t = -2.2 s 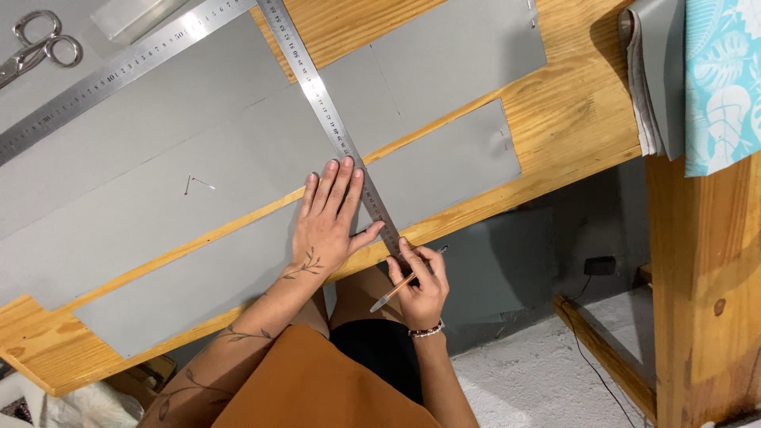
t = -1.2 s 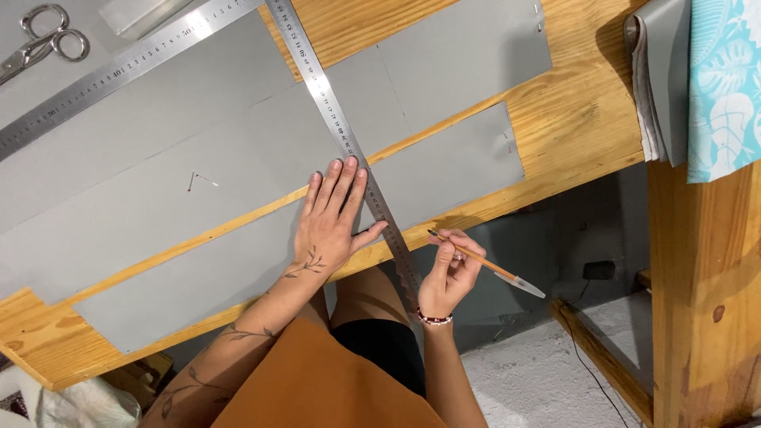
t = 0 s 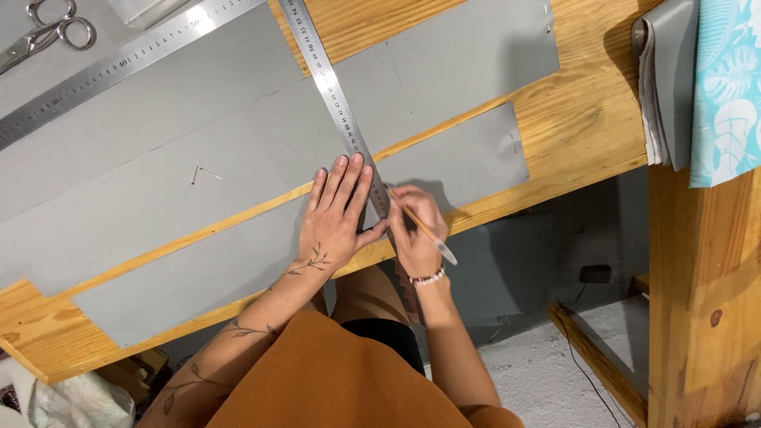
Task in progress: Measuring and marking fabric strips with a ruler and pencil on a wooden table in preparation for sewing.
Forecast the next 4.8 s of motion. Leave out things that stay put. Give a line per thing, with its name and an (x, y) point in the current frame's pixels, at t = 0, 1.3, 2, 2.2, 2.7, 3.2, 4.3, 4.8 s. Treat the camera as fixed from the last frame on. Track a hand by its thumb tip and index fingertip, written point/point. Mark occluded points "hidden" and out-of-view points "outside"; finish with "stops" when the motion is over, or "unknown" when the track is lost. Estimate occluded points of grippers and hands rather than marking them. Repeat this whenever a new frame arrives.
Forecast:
shorter steel ruler: hidden (353, 95) outside (541, 49) stops
orange pen with clear cap: (422, 226) (413, 281) (546, 133) (477, 145) (264, 82) (242, 33) stops
right hand: (398, 201)/(399, 203) (413, 263)/(428, 246) (540, 127)/(551, 116) (463, 142)/(463, 131) (258, 121)/(246, 91) (222, 182)/(209, 166) (390, 195)/(387, 193) (394, 188)/(392, 184)

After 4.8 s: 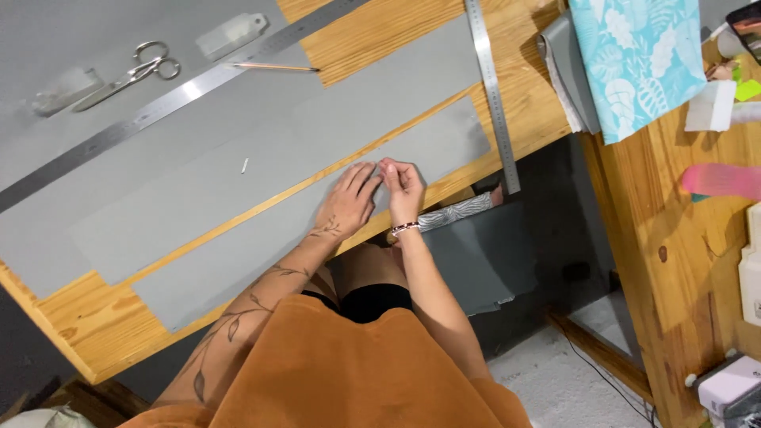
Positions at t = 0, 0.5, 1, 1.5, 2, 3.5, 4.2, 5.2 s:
white-headed sewing pin: (245, 165) (245, 165) (245, 165) (245, 165) (245, 165) (245, 165) hidden (402, 202)
left hand: (374, 195)/(381, 175) (377, 189)/(387, 165) (375, 190)/(383, 165) (372, 187)/(378, 164) (374, 187)/(374, 169) (384, 197)/(380, 166) (388, 198)/(387, 167) (395, 206)/(399, 191)
right hand: (392, 165)/(390, 164) (416, 166)/(418, 163) (393, 162)/(391, 159) (388, 169)/(388, 165) (388, 169)/(388, 165) (331, 150)/(336, 144) (262, 167)/(258, 163) (406, 204)/(408, 200)

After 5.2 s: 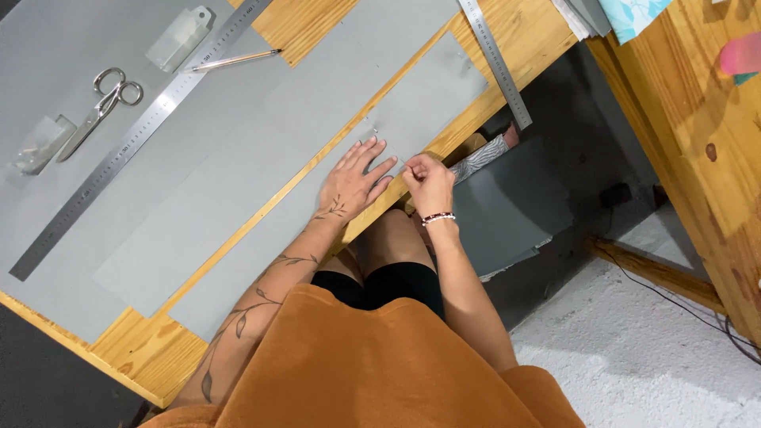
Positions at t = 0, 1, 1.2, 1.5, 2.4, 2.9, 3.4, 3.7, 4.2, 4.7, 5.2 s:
left hand: (394, 177)/(395, 160) (391, 177)/(390, 157) (391, 179)/(390, 158) (390, 179)/(390, 158) (389, 181)/(391, 159) (396, 189)/(397, 162) (410, 161)/(405, 147) (452, 105)/(462, 77) (463, 102)/(471, 57) (454, 89)/(465, 47) (373, 74)/(370, 47)
right hand: (407, 171)/(408, 167) (405, 169)/(405, 164) (405, 168)/(405, 165) (404, 168)/(405, 164) (400, 164)/(401, 160) (409, 156)/(427, 157) (462, 74)/(470, 70) (466, 69)/(470, 68) (464, 75)/(473, 74) (490, 91)/(493, 85) (439, 15)/(436, 12)

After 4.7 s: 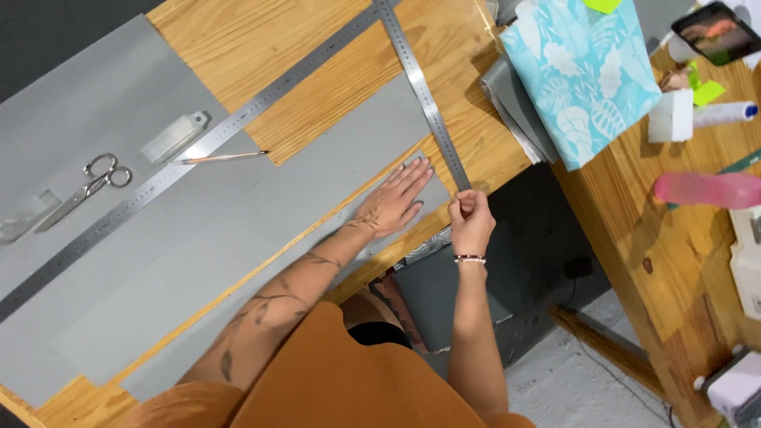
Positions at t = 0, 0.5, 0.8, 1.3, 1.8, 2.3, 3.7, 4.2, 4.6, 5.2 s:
silver sewing pin: hidden hidden (396, 123) (374, 132) (352, 140) (330, 149) (332, 155) (332, 152) (328, 150) (322, 147)
left hand: (419, 204)/(430, 172) (346, 188)/(346, 165) (348, 187)/(348, 165) (371, 178)/(371, 151) (338, 177)/(336, 165) (333, 174)/(319, 151) (317, 165)/(315, 144) stops
right hand: (453, 202)/(456, 197) (409, 145)/(406, 141) (404, 127)/(402, 126) (401, 126)/(398, 125) (393, 126)/(391, 125) (335, 157)/(336, 154) (338, 159)/(337, 158) (336, 157)/(336, 157) (334, 155)/(334, 154) (326, 151)/(341, 150)

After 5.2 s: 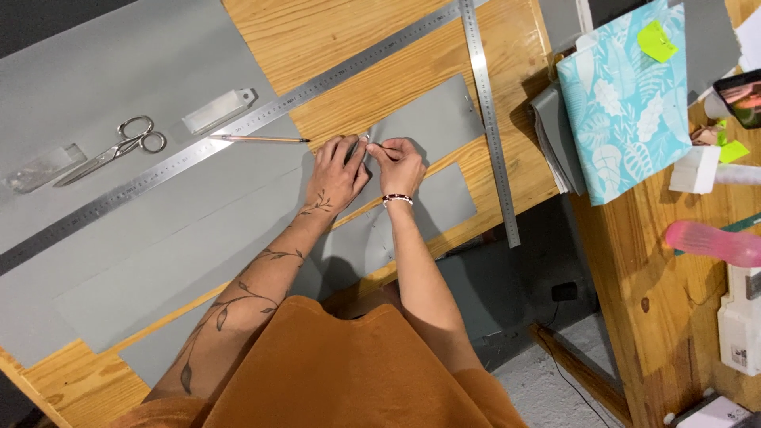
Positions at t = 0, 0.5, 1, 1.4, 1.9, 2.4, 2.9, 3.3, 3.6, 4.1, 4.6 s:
silver sewing pin: (468, 106) (468, 106) (478, 109) (481, 112) (455, 134) (428, 157) (399, 181) (397, 183) stops
left hand: (362, 163)/(366, 141) (370, 167)/(378, 144) (442, 154)/(459, 127) (462, 158)/(476, 122) (461, 155)/(476, 119) (410, 139)/(420, 124) (387, 186)/(390, 176) (390, 185)/(390, 168) (384, 183)/(389, 169) (381, 185)/(389, 173) (378, 187)/(388, 176)
right hand: (370, 146)/(384, 147) (450, 141)/(458, 142) (470, 112)/(474, 111) (473, 115)/(479, 115) (483, 131)/(488, 128) (466, 130)/(467, 125) (393, 188)/(395, 186) (395, 192)/(395, 189) (395, 189)/(394, 187) (395, 186)/(395, 186) (390, 182)/(391, 181)

